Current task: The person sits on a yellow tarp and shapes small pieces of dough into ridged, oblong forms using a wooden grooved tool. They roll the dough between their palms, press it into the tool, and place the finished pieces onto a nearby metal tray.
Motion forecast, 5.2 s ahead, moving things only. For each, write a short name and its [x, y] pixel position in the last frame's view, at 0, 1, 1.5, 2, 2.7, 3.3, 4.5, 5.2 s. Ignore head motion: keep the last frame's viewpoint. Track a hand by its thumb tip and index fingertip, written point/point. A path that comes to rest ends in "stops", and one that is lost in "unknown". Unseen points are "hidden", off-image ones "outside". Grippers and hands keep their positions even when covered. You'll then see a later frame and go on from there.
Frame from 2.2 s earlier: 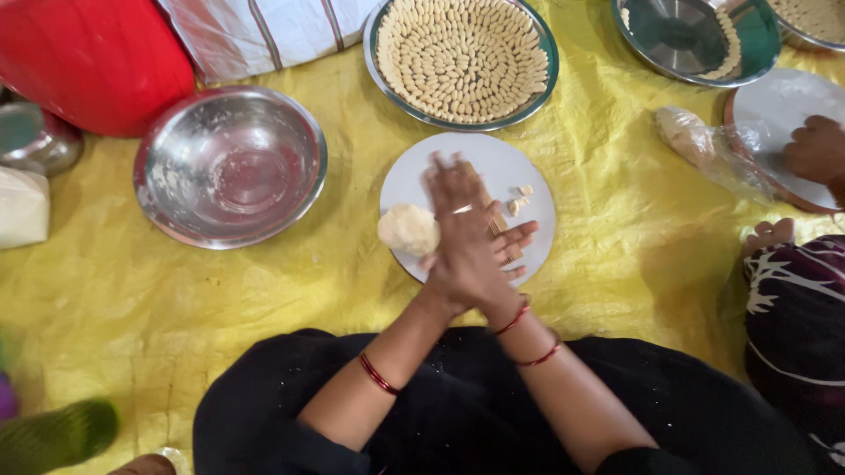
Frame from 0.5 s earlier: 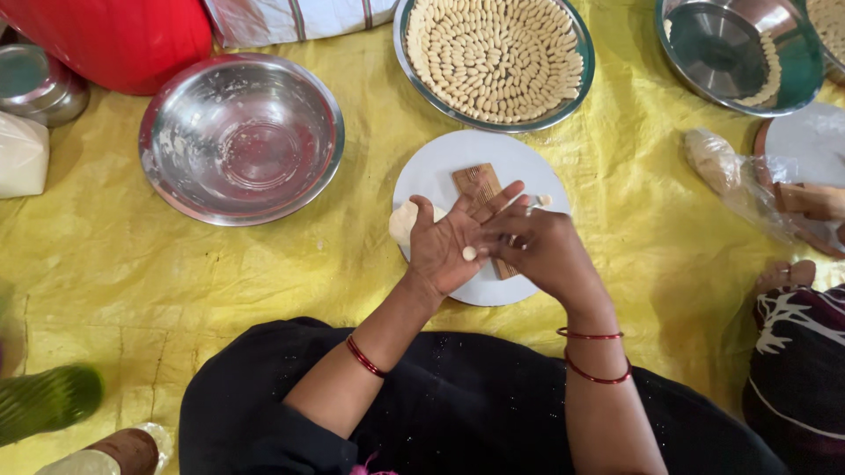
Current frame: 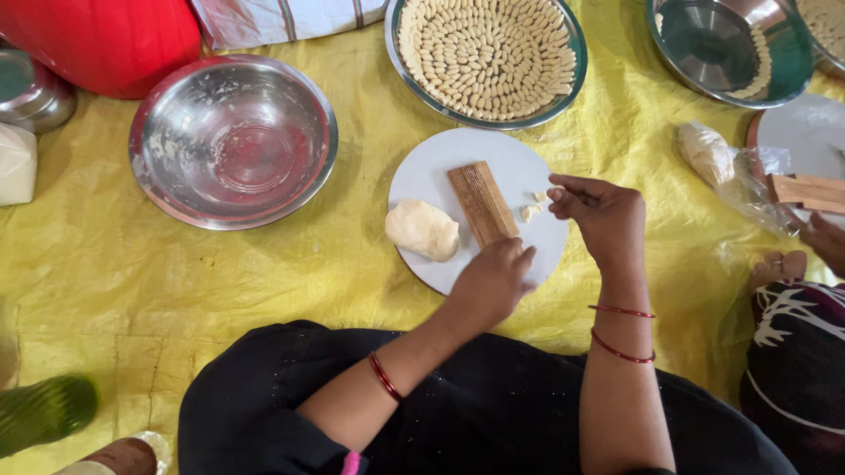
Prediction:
wooden grooved board: [486, 214] [489, 212] [489, 205] [491, 196] [484, 180] [479, 183] [541, 225] [541, 225]
small dough piece: [553, 194] [493, 203] [492, 177] [493, 170] [568, 96] hidden hidden hidden
left hand: [532, 291]/[528, 245] [492, 268]/[491, 239] [488, 259]/[491, 237] [491, 260]/[493, 235] [490, 261]/[493, 234] [490, 263]/[493, 236] [494, 224]/[525, 205] [466, 221]/[511, 201]
right hand: [549, 192]/[552, 178] [487, 207]/[491, 200] [492, 174]/[504, 150] [497, 176]/[501, 166] [566, 92]/[573, 85] [595, 88]/[585, 84] [441, 269]/[443, 218] [431, 274]/[436, 194]

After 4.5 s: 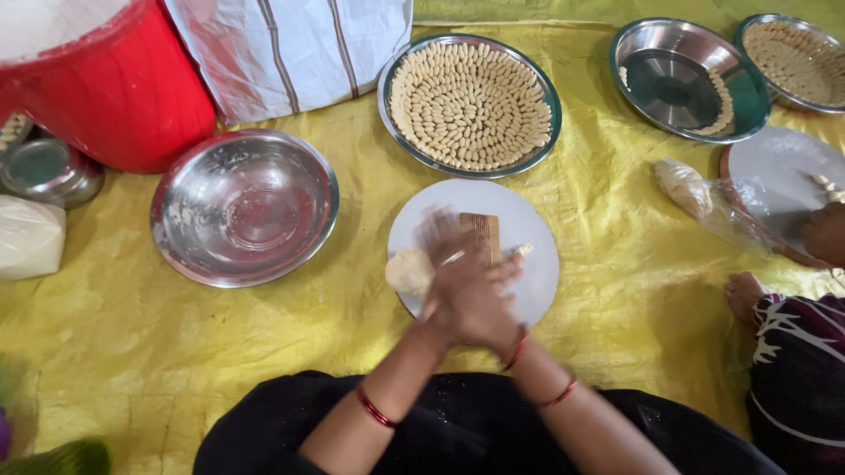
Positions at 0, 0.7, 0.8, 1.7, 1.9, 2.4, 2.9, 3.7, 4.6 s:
wooden grooved board: [483, 243] [483, 243] [483, 243] [483, 243] [483, 243] [483, 243] [462, 248] [466, 244] [475, 250]
small dough piece: hidden hidden hidden [426, 290] [418, 280] [507, 221] [472, 250] [474, 225] [536, 145]
left hand: [470, 254]/[499, 236] [446, 253]/[487, 233] [433, 245]/[484, 226] [380, 221]/[455, 198] [367, 217]/[434, 188] [473, 258]/[466, 237] [469, 300]/[472, 280] stops
right hand: [425, 300]/[424, 252] [412, 304]/[410, 230] [400, 317]/[393, 246] [439, 269]/[430, 244] [423, 294]/[419, 270] [504, 218]/[503, 215] [469, 250]/[474, 239] [473, 231]/[476, 219] [532, 143]/[537, 140]

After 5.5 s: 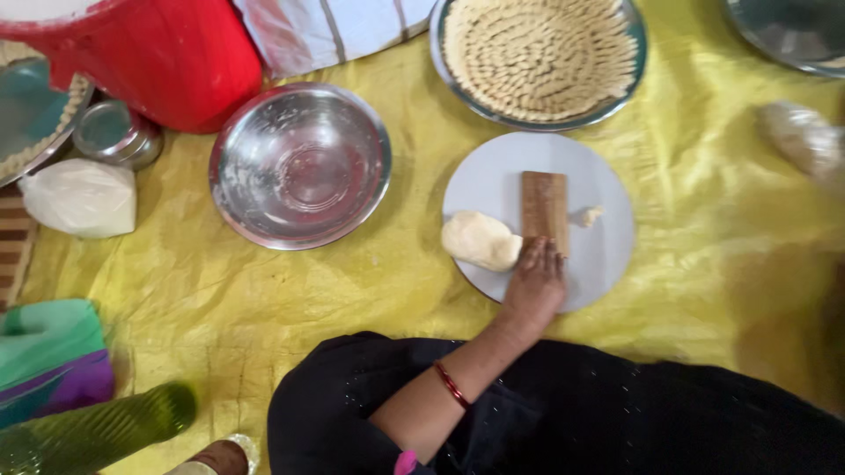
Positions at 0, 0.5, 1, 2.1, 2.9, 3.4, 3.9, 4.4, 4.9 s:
wooden grooved board: [544, 218] [536, 247] stops
small dough piece: [594, 212] [594, 212] [594, 212] [594, 212] [594, 212] [594, 212] [585, 241] hidden hidden
left hand: [552, 271]/[558, 244] outside/[663, 422] [487, 463]/[480, 429] [518, 460]/[493, 440] [486, 414]/[485, 398] [494, 399]/[490, 385] [501, 396]/[498, 375] [522, 352]/[564, 306] [481, 372]/[566, 306]
right hand: [773, 68]/[752, 52] outside outside [628, 414]/[632, 404] outside [617, 276]/[603, 233] [601, 267]/[598, 258] [521, 471]/[512, 423] outside/[527, 440]

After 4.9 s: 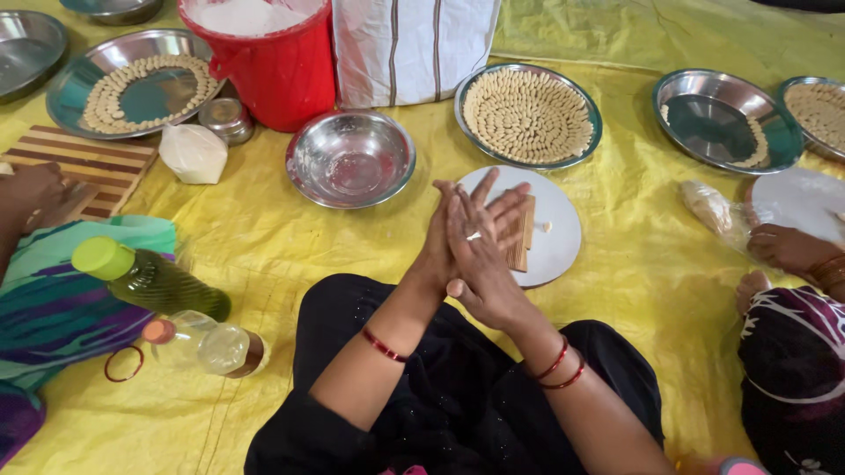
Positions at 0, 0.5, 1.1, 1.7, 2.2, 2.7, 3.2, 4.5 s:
wooden grooved board: [518, 234] [518, 234] [518, 234] [518, 234] [518, 234] [515, 234] [514, 229] [505, 205]
small dough piece: hidden hidden hidden [469, 249] [497, 229] [527, 209] [516, 205] [586, 164]
left hand: [447, 192]/[501, 175] [510, 205]/[542, 197] [484, 178]/[523, 173] [457, 195]/[496, 201] [438, 156]/[481, 153] [501, 278]/[515, 238] [502, 278]/[500, 242] [490, 167]/[487, 167]
right hand: [447, 271]/[462, 199] [472, 230]/[503, 159] [449, 239]/[462, 183] [488, 163]/[464, 156] [467, 200]/[471, 192] [522, 200]/[527, 195] [513, 196]/[525, 178] [579, 156]/[585, 154]

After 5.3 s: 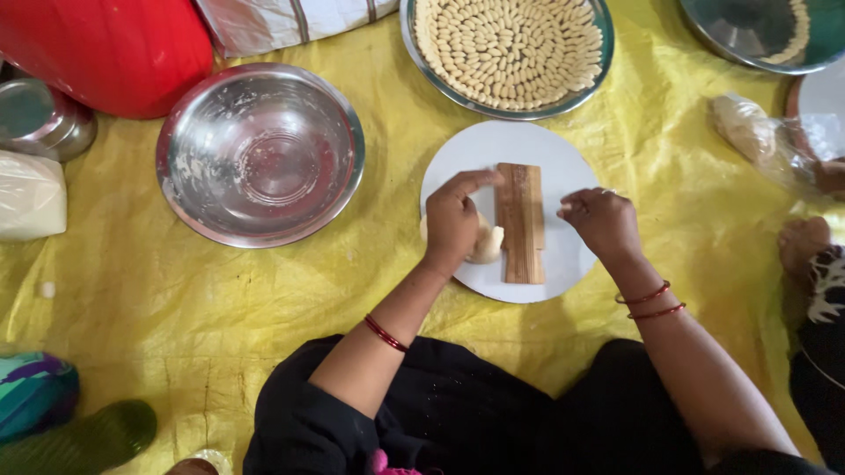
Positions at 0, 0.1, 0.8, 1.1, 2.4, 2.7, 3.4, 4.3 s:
small dough piece: [566, 207] [554, 206] hidden hidden [470, 239] [530, 188] [521, 200] [528, 161]
left hand: [468, 199]/[494, 179] [484, 185]/[487, 160] [481, 186]/[524, 159] [476, 210]/[517, 175] [428, 161]/[514, 150] [530, 233]/[527, 180] [517, 287]/[526, 263] [516, 291]/[521, 275]
right hand: [555, 213]/[563, 200] [548, 213]/[558, 205] [437, 257]/[436, 165] [433, 288]/[439, 187] [475, 252]/[475, 226] [522, 198]/[525, 189] [517, 205]/[527, 184] [534, 168]/[542, 159]

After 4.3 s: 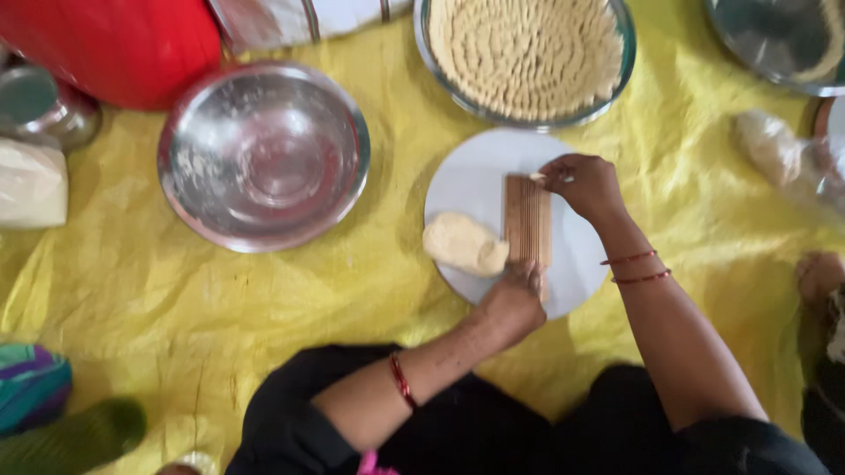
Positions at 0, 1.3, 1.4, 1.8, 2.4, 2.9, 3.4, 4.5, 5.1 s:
wooden grooved board: [528, 232] [525, 227] [525, 227] [525, 227] [525, 227] [525, 227] [527, 228] [577, 247] [577, 247]
large dough lump: [465, 244] [465, 244] [465, 244] [465, 244] [465, 244] [465, 244] [465, 244] [485, 286] [482, 283]
left hand: [518, 312]/[524, 295] [547, 321]/[583, 303] [552, 331]/[589, 310] [541, 444]/[559, 400] outside/[546, 467] outside/[524, 462] [550, 459]/[538, 442] [542, 445]/[544, 419] [526, 286]/[528, 264]
right hand: [542, 185]/[551, 175] [653, 241]/[669, 202] [664, 287]/[676, 242] [667, 424]/[705, 357] [691, 428]/[715, 401] [641, 378]/[645, 338] [528, 306]/[528, 272] [519, 328]/[514, 311] [563, 307]/[551, 304]

